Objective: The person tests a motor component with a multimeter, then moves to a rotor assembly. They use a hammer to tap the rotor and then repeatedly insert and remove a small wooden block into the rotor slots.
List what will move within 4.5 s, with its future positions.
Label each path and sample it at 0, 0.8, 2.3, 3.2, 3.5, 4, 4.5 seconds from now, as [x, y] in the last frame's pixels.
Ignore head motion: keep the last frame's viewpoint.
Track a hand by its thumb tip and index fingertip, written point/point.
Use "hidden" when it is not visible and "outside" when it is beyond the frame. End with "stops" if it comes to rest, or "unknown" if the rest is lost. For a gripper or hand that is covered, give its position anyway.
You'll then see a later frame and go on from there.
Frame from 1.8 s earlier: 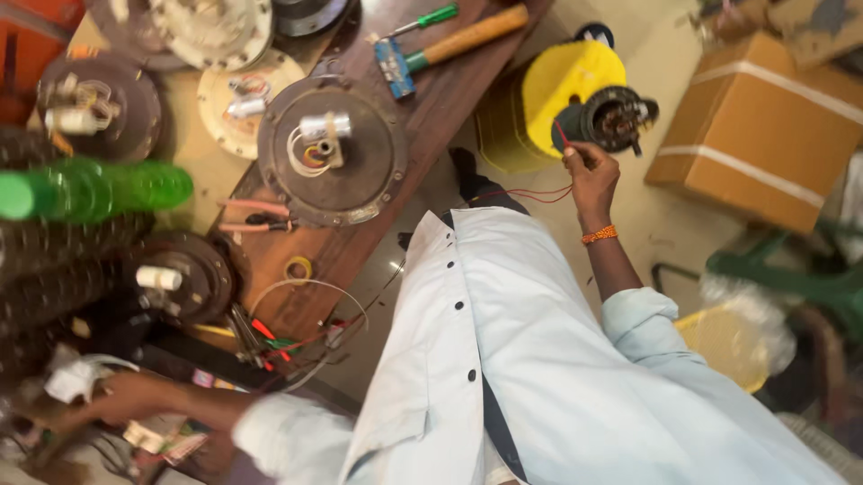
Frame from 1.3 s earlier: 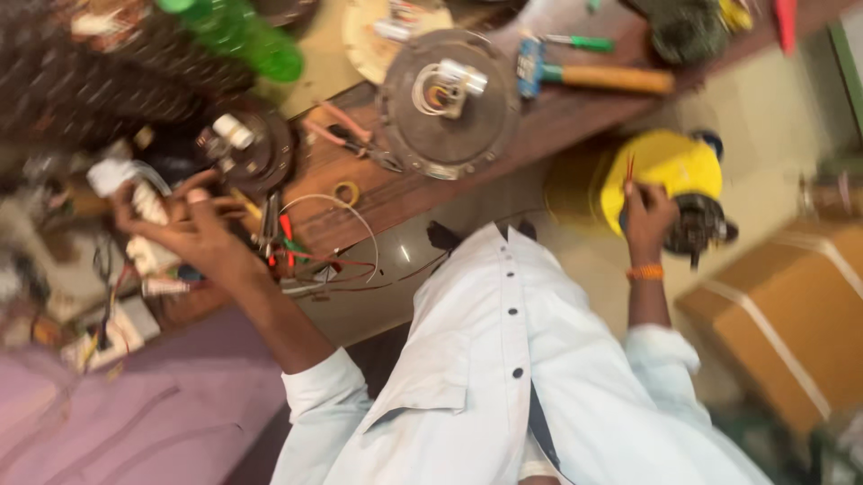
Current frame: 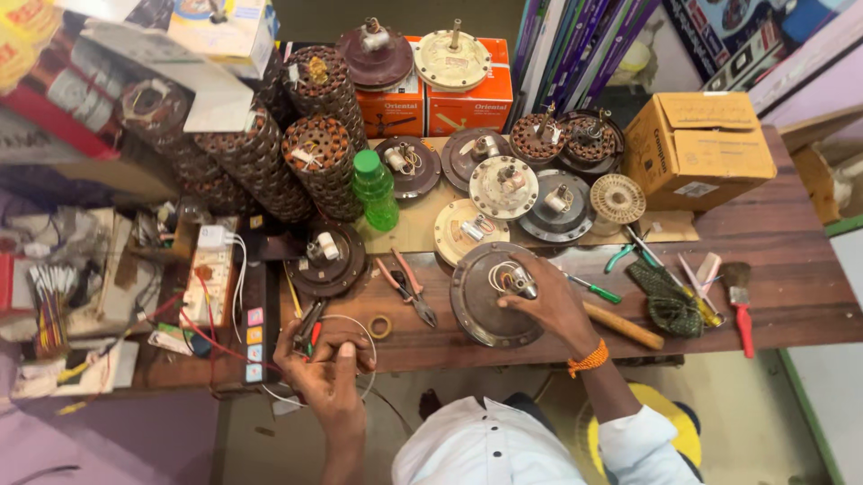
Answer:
brown ceiling fan motor with capacitor: [499, 294] [498, 296] [770, 174] [775, 167] [775, 167] hidden hidden
red test lead wires: [256, 358] [315, 368] hidden hidden hidden [323, 371] [323, 371]
left hand: [348, 345]/[298, 319] [427, 304]/[395, 285] [452, 277]/[420, 256] [477, 277]/[454, 270] [480, 271]/[460, 257] [535, 413]/[535, 398] outside
right hand: [498, 303]/[514, 252] [499, 319]/[487, 258] [764, 163]/[794, 164] outside outside outside outside

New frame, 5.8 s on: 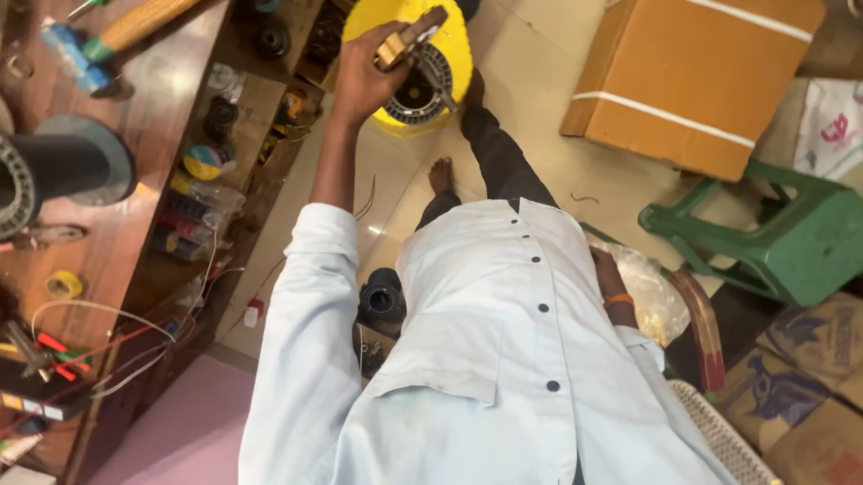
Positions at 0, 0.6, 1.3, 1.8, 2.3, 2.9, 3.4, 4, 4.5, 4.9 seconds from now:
metal motor core with shaft and wooden block: [410, 40] [387, 79] [362, 107] [344, 126] [324, 155] [307, 161] [302, 185] [305, 169] [348, 103] [360, 166]
left hand: [417, 58]/[412, 16] [383, 103]/[375, 64] unknown
right hand: [574, 240]/[567, 232] [572, 235]/[571, 220] [565, 203]/[566, 190] [567, 176]/[563, 173] [545, 182]/[538, 181] [536, 159]/[530, 157] [530, 195]/[527, 190] [581, 78]/[577, 81] outside outside

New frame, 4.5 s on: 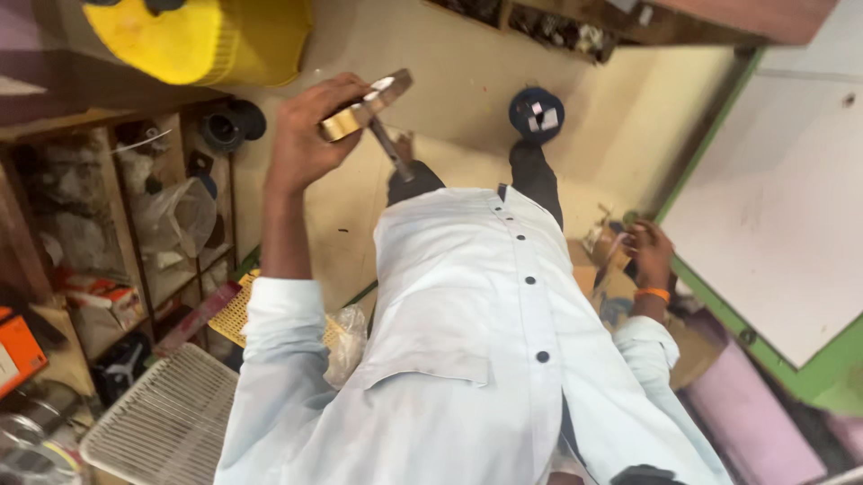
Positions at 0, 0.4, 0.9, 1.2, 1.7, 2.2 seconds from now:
metal motor core with shaft and wooden block: [365, 108] [312, 132] [219, 99] outside outside outside
left hand: [360, 124]/[363, 87] [287, 161]/[274, 134] [190, 136]/[159, 100] [73, 2]/outside outside outside
right hand: [634, 213]/[631, 206] [543, 227]/[541, 219] [494, 199]/[493, 194] [442, 133]/[442, 133] [418, 66]/[416, 65] [375, 76]/[381, 76]

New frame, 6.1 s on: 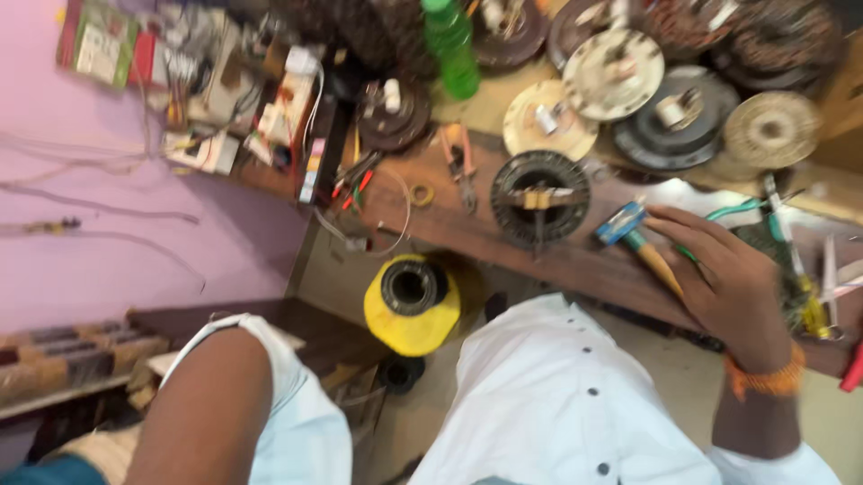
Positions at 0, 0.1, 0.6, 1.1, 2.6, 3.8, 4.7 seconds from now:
left hand: [308, 472]/outside [346, 444]/[317, 460] [515, 247]/[530, 224] [532, 243]/[542, 227] [539, 213]/[540, 208] [536, 245]/[541, 233] [542, 214]/[535, 215]
right hand: [680, 264]/[670, 241] [626, 239]/[617, 221] [559, 235]/[557, 224] [560, 247]/[559, 240] [552, 168]/[553, 162] [552, 265]/[553, 256] [550, 156]/[551, 150]

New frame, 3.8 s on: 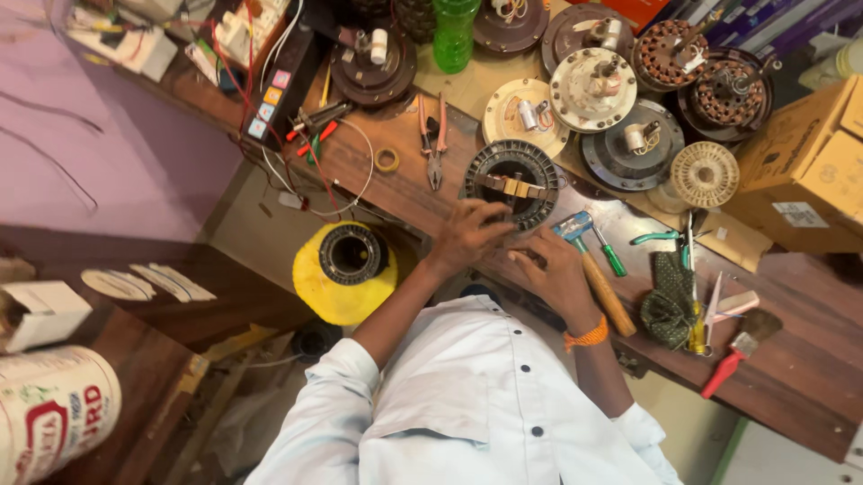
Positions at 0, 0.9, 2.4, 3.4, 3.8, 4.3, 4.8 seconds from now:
left hand: [499, 232]/[507, 222] [513, 204]/[505, 203] [500, 205]/[517, 180] [506, 202]/[495, 197] [508, 199]/[519, 143] [516, 205]/[532, 172] [508, 233]/[508, 222]
right hand: [515, 254]/[518, 246] [531, 149]/[532, 144] [507, 243]/[508, 238] [539, 153]/[542, 148] [565, 176]/[566, 173] [527, 213]/[527, 211] [522, 244]/[524, 237]

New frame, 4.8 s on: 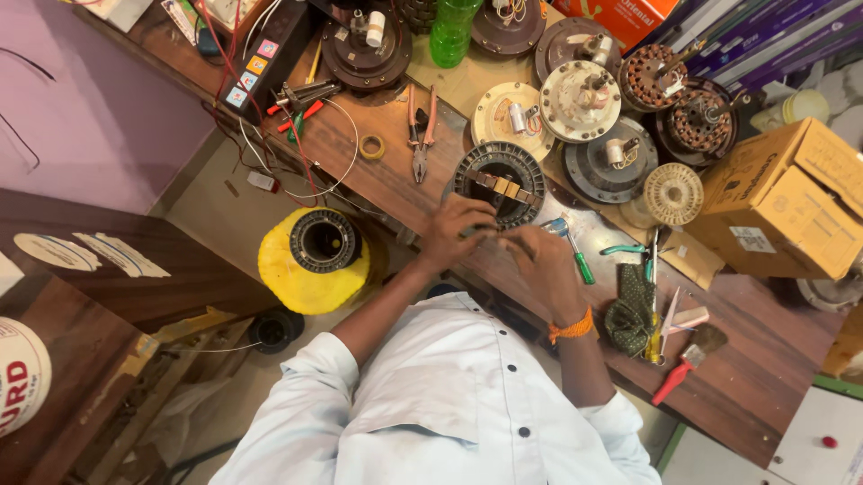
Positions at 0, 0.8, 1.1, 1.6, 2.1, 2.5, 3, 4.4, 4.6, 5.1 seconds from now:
left hand: [491, 231]/[492, 220] [498, 207]/[492, 205] [495, 203]/[485, 180] [491, 198]/[518, 145] [494, 228]/[496, 219] [493, 204]/[491, 202] [501, 204]/[510, 156] [493, 203]/[487, 201] [493, 197]/[483, 192] [494, 198]/[516, 144]
right hand: [505, 242]/[507, 236] [525, 154]/[529, 153] [550, 168]/[550, 164] [528, 219]/[527, 218] [504, 237]/[506, 235] [515, 159]/[520, 155] [550, 175]/[551, 177] [522, 162]/[525, 160] [531, 161]/[536, 157] [545, 197]/[542, 196]

